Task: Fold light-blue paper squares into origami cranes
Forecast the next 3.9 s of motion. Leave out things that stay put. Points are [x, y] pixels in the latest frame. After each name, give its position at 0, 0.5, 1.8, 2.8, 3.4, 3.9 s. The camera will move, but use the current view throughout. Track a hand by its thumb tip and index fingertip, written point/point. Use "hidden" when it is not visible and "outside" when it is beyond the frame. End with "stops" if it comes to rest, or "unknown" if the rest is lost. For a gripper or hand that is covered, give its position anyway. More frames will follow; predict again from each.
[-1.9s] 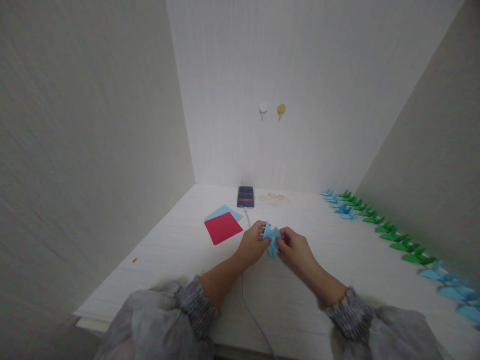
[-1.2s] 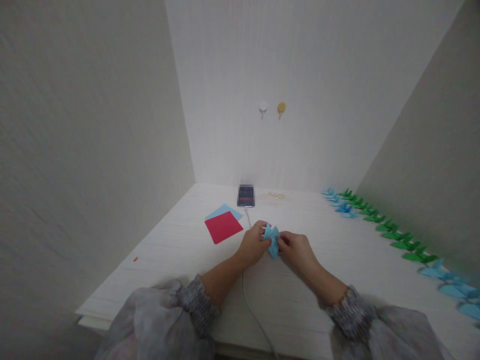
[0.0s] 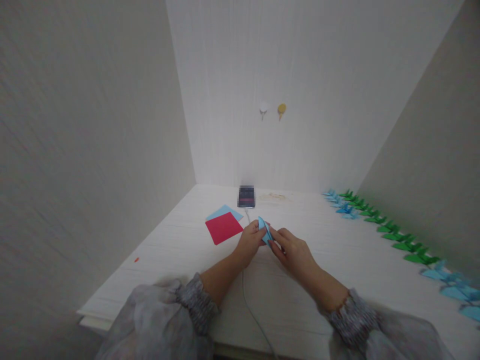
light-blue folded origami paper: [265, 232] [265, 233] [269, 240] [269, 242] [264, 236] [264, 236]
right hand: [273, 243]/[266, 228] [274, 245]/[265, 230] [271, 235]/[269, 242] [273, 235]/[269, 244] stops

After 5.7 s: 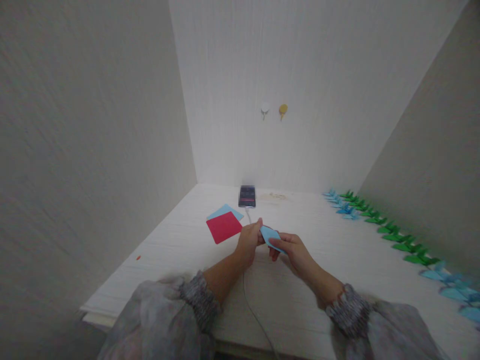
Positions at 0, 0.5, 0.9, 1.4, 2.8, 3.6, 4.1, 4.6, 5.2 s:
light-blue folded origami paper: [272, 238] [275, 238] [279, 243] [281, 244] [279, 245] [280, 244] [277, 237] [277, 233] [280, 246]
right hand: [271, 240]/[271, 249] [275, 239]/[275, 248] [277, 233]/[275, 230] [279, 234]/[275, 229] [278, 236]/[272, 235] [278, 235]/[274, 232] [279, 232]/[278, 225] [283, 227]/[283, 222] [281, 244]/[281, 230]

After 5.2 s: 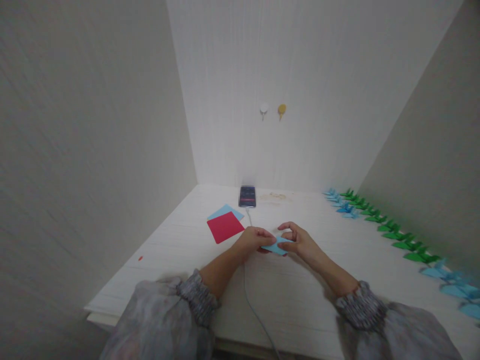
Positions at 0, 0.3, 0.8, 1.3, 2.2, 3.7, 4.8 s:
light-blue folded origami paper: [278, 245] [280, 240] [277, 233] [279, 235] [279, 238] [274, 237] [274, 235]
right hand: [279, 243]/[279, 229] [281, 238]/[283, 224] [282, 234]/[280, 224] [284, 232]/[281, 218] [288, 228]/[283, 221] [279, 240]/[278, 243] [279, 235]/[281, 238]

